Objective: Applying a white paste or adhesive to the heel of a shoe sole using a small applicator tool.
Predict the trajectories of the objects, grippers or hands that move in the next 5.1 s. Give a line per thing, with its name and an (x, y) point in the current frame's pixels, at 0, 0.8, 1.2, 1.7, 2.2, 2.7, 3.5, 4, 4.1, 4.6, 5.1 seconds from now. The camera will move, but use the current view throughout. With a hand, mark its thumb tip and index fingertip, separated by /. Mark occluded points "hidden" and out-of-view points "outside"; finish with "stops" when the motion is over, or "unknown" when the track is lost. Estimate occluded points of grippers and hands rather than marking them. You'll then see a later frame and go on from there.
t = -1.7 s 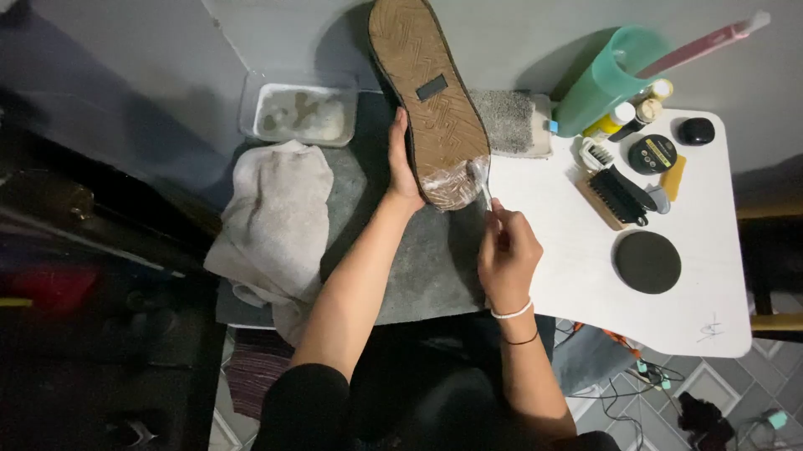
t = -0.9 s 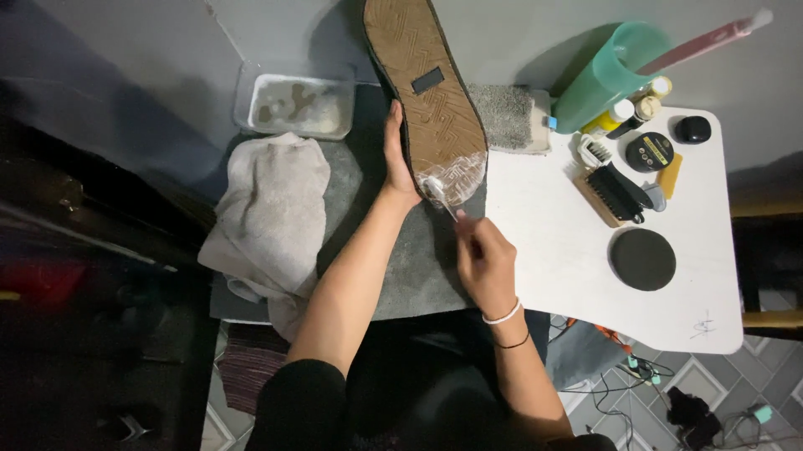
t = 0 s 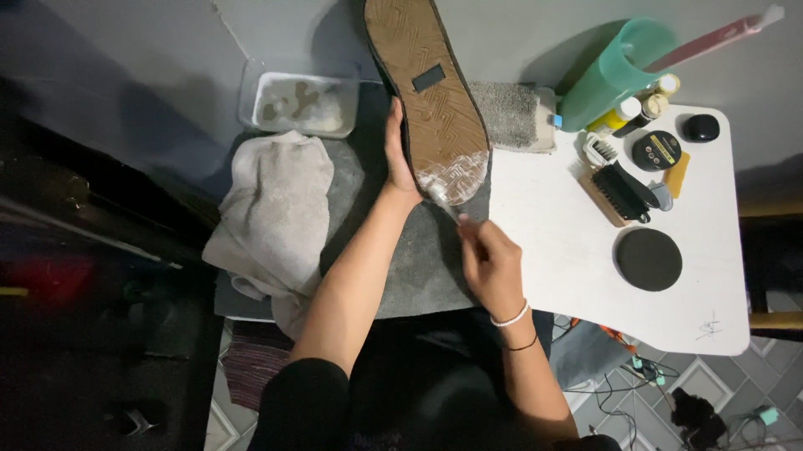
small clear toothbrush applicator: (453, 214) (473, 217) (483, 213) (466, 223) (468, 228) (477, 220) (458, 218) (455, 212) (450, 213) (459, 200) (442, 208)
right hand: (463, 233)/(461, 240) (483, 232)/(476, 239) (497, 229)/(491, 238) (478, 241)/(475, 247) (476, 243)/(480, 254) (489, 239)/(488, 246) (467, 232)/(465, 238) (464, 229)/(462, 236) (459, 227)/(457, 232) (469, 224)/(467, 224) (449, 226)/(447, 235)

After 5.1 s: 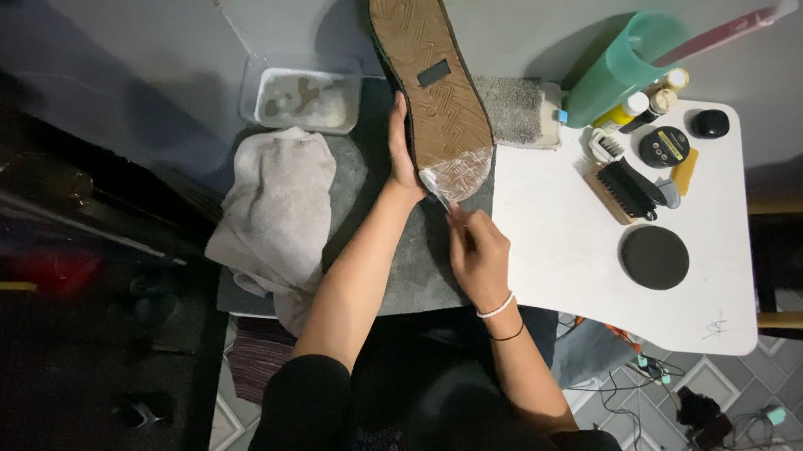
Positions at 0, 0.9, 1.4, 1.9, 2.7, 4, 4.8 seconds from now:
small clear toothbrush applicator: (445, 203) (465, 198) (483, 191) (484, 188) (473, 199) (457, 210) (490, 195)
right hand: (452, 222)/(451, 230) (476, 215)/(472, 221) (495, 214)/(487, 222) (494, 214)/(489, 220) (481, 218)/(476, 225) (468, 227)/(465, 233) (495, 213)/(494, 215)

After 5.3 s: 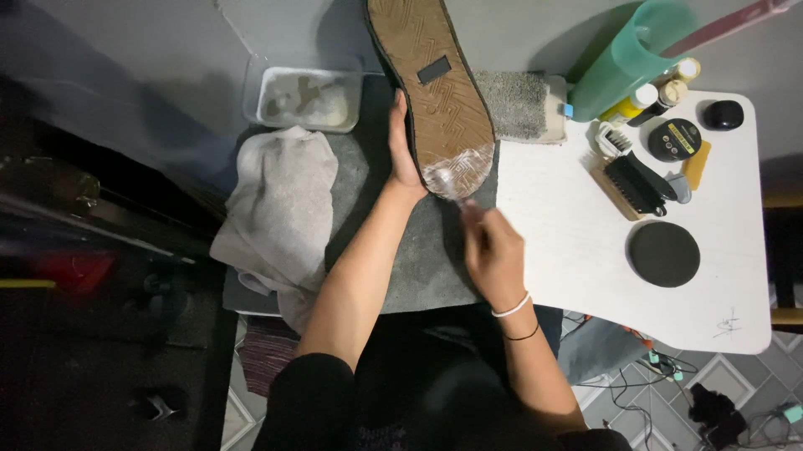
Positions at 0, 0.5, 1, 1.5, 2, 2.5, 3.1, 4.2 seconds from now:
small clear toothbrush applicator: (460, 199) (476, 193) (496, 190) (452, 204) (474, 195) stops
right hand: (470, 219)/(468, 230) (487, 212)/(483, 218) (501, 211)/(497, 209) (462, 221)/(462, 229) (483, 214)/(484, 223) (485, 212)/(483, 217) stops

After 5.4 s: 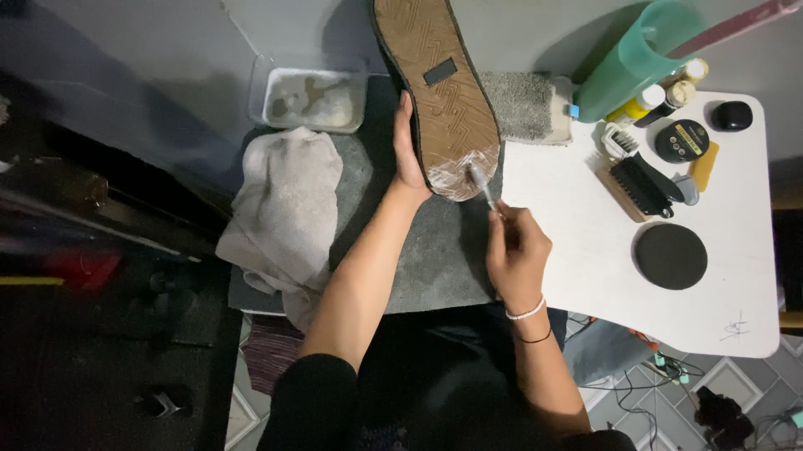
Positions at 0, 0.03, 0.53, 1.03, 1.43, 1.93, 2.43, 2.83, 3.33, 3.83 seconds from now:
small clear toothbrush applicator: (488, 198) (482, 202) (463, 209) (489, 200) (475, 204) (479, 201) (473, 203) (482, 199) stops
right hand: (491, 214)/(489, 218) (486, 216)/(485, 221) (470, 224)/(471, 230) (496, 215)/(495, 219) (481, 218)/(482, 222) (485, 217)/(487, 224) (481, 216)/(482, 222) (488, 214)/(488, 221) (484, 215)/(485, 219) (486, 214)/(489, 213)

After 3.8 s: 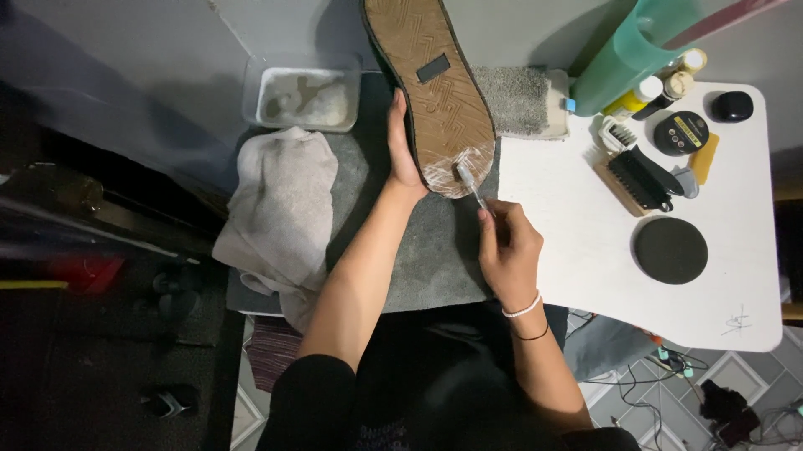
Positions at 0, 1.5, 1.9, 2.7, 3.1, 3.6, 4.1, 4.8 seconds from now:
small clear toothbrush applicator: (478, 195) (483, 192) (484, 187) (487, 180) (485, 183) (491, 176) (487, 183) (489, 182)
left hand: (397, 84)/(425, 67) (399, 84)/(433, 72) (404, 69)/(444, 66) (395, 81)/(441, 69) (391, 88)/(434, 71) (394, 90)/(440, 73) (394, 88)/(440, 72) (399, 63)/(440, 60)
right hand: (483, 210)/(486, 210) (490, 211)/(487, 215) (497, 201)/(498, 199) (503, 187)/(511, 196) (499, 188)/(504, 192) (505, 182)/(514, 193) (501, 189)/(498, 188) (498, 179)/(500, 188)

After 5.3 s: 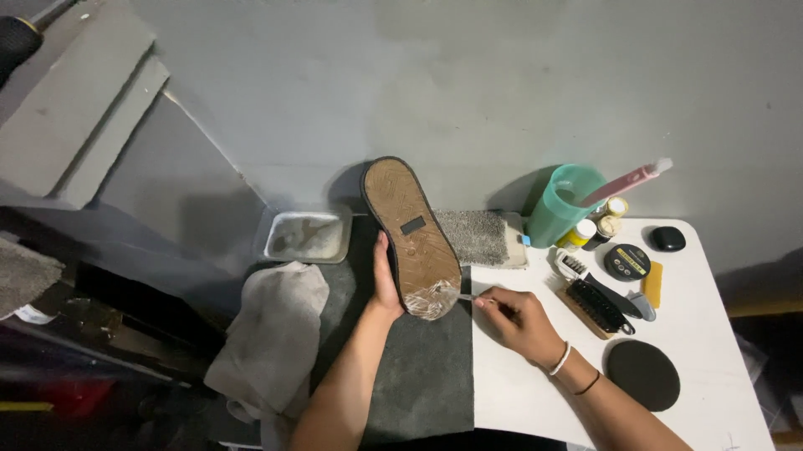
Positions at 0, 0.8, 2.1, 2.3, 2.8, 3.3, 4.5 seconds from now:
small clear toothbrush applicator: (464, 296) (468, 297) (461, 306) (458, 314) (458, 316) (464, 304) (458, 312)
right hand: (478, 303)/(474, 308) (478, 304)/(475, 314) (472, 313)/(470, 316) (469, 319)/(467, 318) (468, 321)/(475, 327) (476, 312)/(476, 315) (468, 314)/(471, 315)

